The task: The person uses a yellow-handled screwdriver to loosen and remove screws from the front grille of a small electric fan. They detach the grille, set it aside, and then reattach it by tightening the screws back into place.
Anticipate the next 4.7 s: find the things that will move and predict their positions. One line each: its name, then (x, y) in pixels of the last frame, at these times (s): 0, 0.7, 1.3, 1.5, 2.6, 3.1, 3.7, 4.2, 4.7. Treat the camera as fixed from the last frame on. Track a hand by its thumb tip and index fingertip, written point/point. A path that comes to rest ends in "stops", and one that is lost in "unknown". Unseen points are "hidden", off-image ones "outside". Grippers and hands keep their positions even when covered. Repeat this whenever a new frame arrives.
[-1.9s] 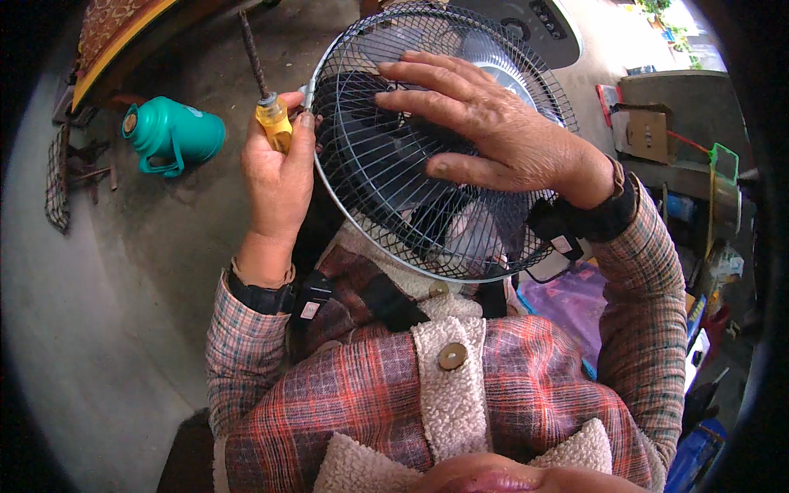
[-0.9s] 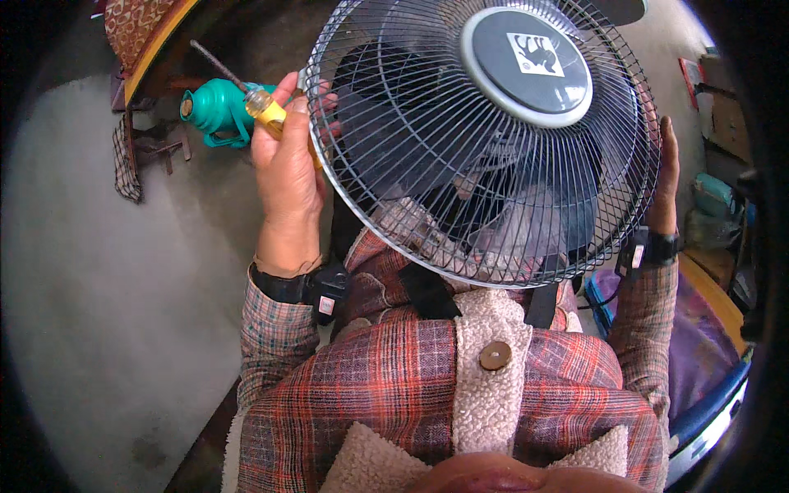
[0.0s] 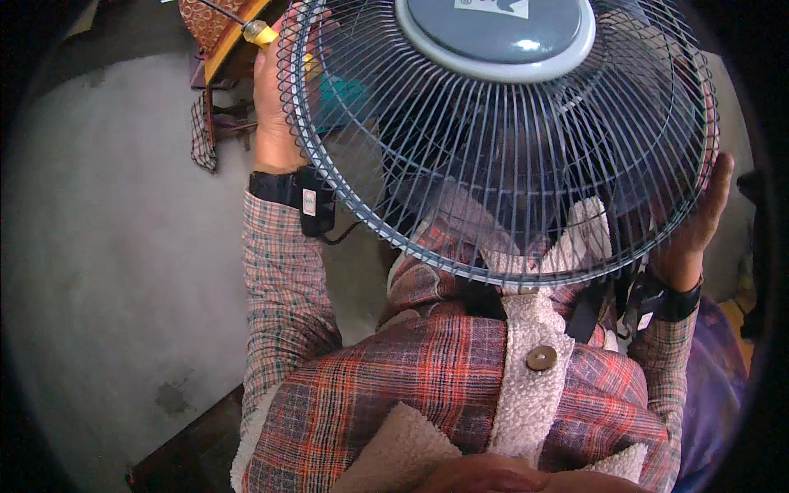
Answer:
small electric fan with wire grille: (499, 111) (516, 124) (507, 138) (512, 140) (469, 91) (468, 97) (468, 103) (503, 107) (536, 72)
yellow-handled screwdriver: (253, 31) outside outside outside (207, 65) (214, 62) (216, 63) (223, 80) (208, 102)
left hand: (281, 34)/(305, 12) outside outside outside (216, 73)/(247, 53) (228, 54)/(259, 31) (227, 67)/(249, 47) (248, 88)/(257, 66) (216, 110)/(241, 64)
right hand: (726, 150)/(686, 101) (678, 222)/(682, 160) unknown

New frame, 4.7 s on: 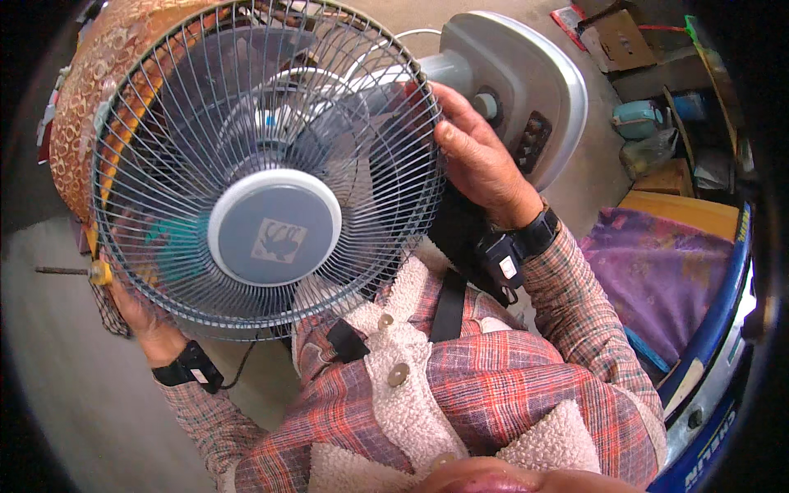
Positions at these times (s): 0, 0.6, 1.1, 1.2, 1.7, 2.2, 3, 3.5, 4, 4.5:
small electric fan with wire grille: (286, 158) (266, 175) (275, 196) (281, 199) (239, 257) (221, 279) (203, 295) (195, 308) (197, 279) (218, 278)
yellow-handled screwdriver: (99, 272) (98, 328) (130, 354) (140, 358) (146, 356) (154, 351) (123, 336) (129, 350) (157, 359) (165, 385)
left hand: (105, 278)/(112, 233) (114, 314)/(109, 264) (153, 341)/(146, 281) (163, 346)/(154, 285) (173, 344)/(157, 292) (181, 340)/(162, 300) (131, 361)/(105, 335) (143, 374)/(106, 343) (176, 382)/(127, 358) (183, 402)/(141, 377)
right hand: (438, 126)/(411, 89) (423, 166)/(390, 105) (435, 167)/(407, 113) (444, 152)/(418, 107) (156, 141)/(158, 120) (160, 213)/(152, 168) (192, 233)/(162, 193) (189, 264)/(155, 214) (250, 322)/(193, 235) (289, 366)/(248, 258)

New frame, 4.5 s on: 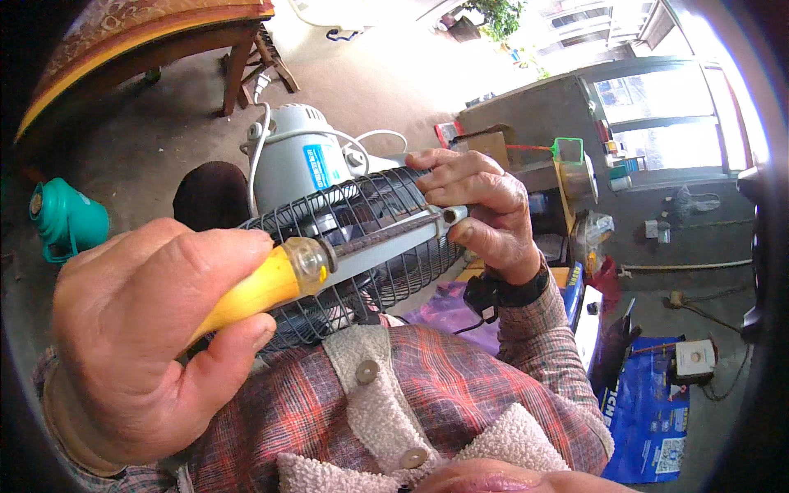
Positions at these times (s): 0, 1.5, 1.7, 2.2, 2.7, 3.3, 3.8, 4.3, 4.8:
small electric fan with wire grille: (333, 212) (353, 227) (366, 232) (378, 248) (382, 244) (380, 245) (380, 246) (385, 242) (381, 236)
yellow-handled screwdriver: (316, 261) (346, 276) (347, 284) (323, 261) (303, 282) (291, 269) (294, 246) (282, 268) (294, 254)
left hand: (236, 330)/(245, 250) (250, 315)/(318, 247) (266, 330)/(326, 251) (256, 281)/(336, 222) (271, 330)/(297, 257) (235, 323)/(256, 259) (230, 261)/(305, 198) (242, 325)/(260, 250) (232, 288)/(297, 230)
right hand: (450, 244)/(422, 201) (437, 258)/(426, 222) (440, 259)/(424, 222) (424, 252)/(420, 220) (428, 253)/(426, 225) (426, 247)/(425, 220) stops

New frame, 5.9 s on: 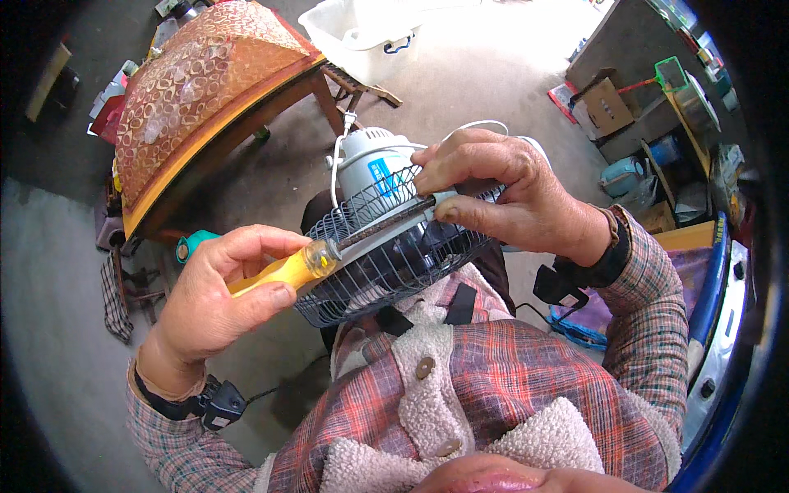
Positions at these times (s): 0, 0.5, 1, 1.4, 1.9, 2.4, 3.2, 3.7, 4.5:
small electric fan with wire grille: (392, 222) (392, 224) (416, 212) (433, 204) (425, 203) (413, 204) (404, 205) (398, 202) (391, 203)
yellow-handled screwdriver: (328, 253) (327, 240) (286, 230) (285, 231) (289, 231) (296, 232) (304, 226) stops
left hand: (294, 291)/(308, 234) (286, 270)/(315, 233) (269, 280)/(264, 227) (250, 255)/(277, 224) (270, 263)/(281, 219) (283, 273)/(281, 205) (281, 260)/(287, 212) (279, 255)/(292, 218) (266, 243)/(292, 221)
right hand: (437, 219)/(427, 193) (437, 216)/(429, 193) (443, 203)/(416, 150) (427, 177)/(411, 159) (426, 177)/(418, 162) (428, 184)/(424, 166) (431, 186)/(429, 168) (424, 199)/(420, 168) (425, 195)/(428, 172)

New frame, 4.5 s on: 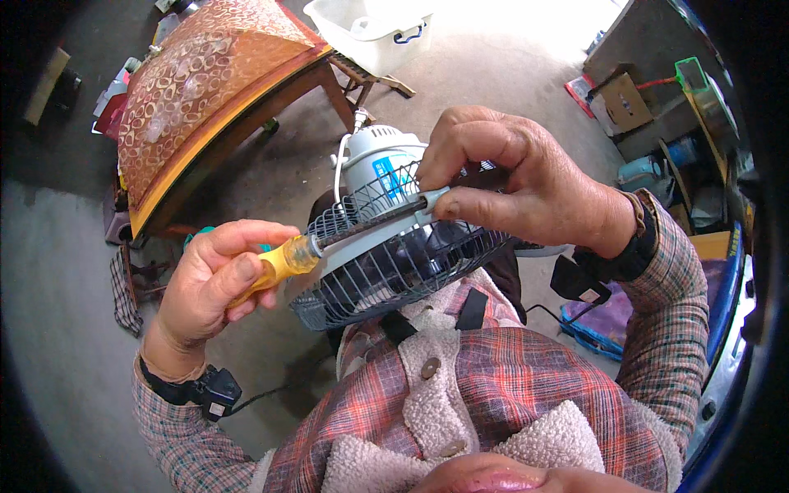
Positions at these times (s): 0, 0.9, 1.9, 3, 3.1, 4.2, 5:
small electric fan with wire grille: (397, 227) (395, 227) (389, 227) (385, 225) stops
yellow-handled screwdriver: (308, 249) (311, 248) (313, 245) (304, 240) (305, 240) (307, 229) (307, 226)
left hand: (261, 269)/(291, 240) (241, 267)/(285, 242) (285, 291)/(279, 238) (276, 276)/(279, 221) (266, 276)/(279, 225) (288, 277)/(277, 220) (290, 269)/(276, 219)
right hand: (436, 218)/(439, 191) (439, 213)/(444, 189) (433, 210)/(439, 187) (433, 199)/(432, 177) (434, 199)/(432, 176) (422, 188)/(427, 169) (421, 183)/(417, 165)

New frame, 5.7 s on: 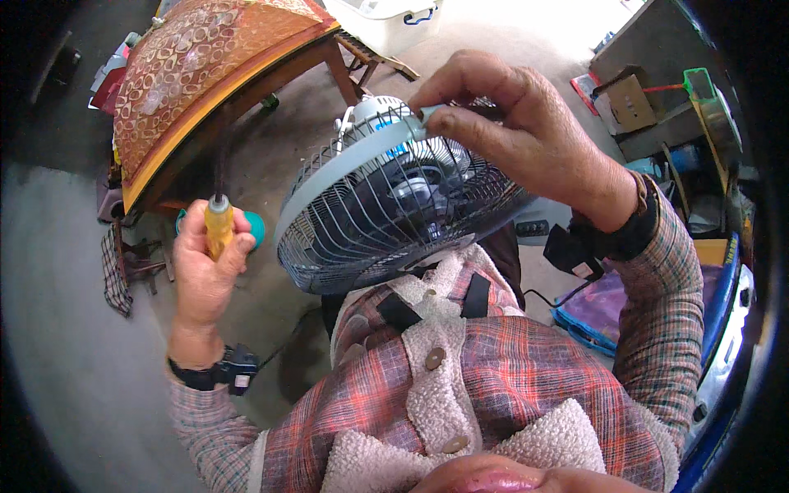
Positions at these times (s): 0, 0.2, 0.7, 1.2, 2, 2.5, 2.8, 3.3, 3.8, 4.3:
small electric fan with wire grille: (401, 197) (417, 189) (419, 176) (424, 169) (431, 150) (413, 137) (422, 155) (437, 203) (439, 195) (432, 194)
yellow-handled screwdriver: (219, 203) (258, 222) (251, 153) (272, 117) (302, 56) (158, 88) (222, 140) (283, 252) (283, 252) (283, 242)
left hand: (245, 233)/(234, 215) (274, 262)/(259, 217) (275, 205)/(262, 143) (269, 168)/(280, 127) (301, 96)/(302, 70) (138, 182)/(186, 81) (223, 198)/(238, 128) (305, 310)/(293, 230) (307, 313)/(297, 235) (312, 303)/(298, 221)
right hand: (430, 129)/(417, 108) (444, 125)/(413, 90) (449, 129)/(421, 71) (529, 181)/(512, 177) (535, 149)/(493, 144) (546, 121)/(500, 113) (548, 130)/(506, 124) (550, 161)/(516, 158) (545, 145)/(528, 122) (492, 158)/(479, 134)

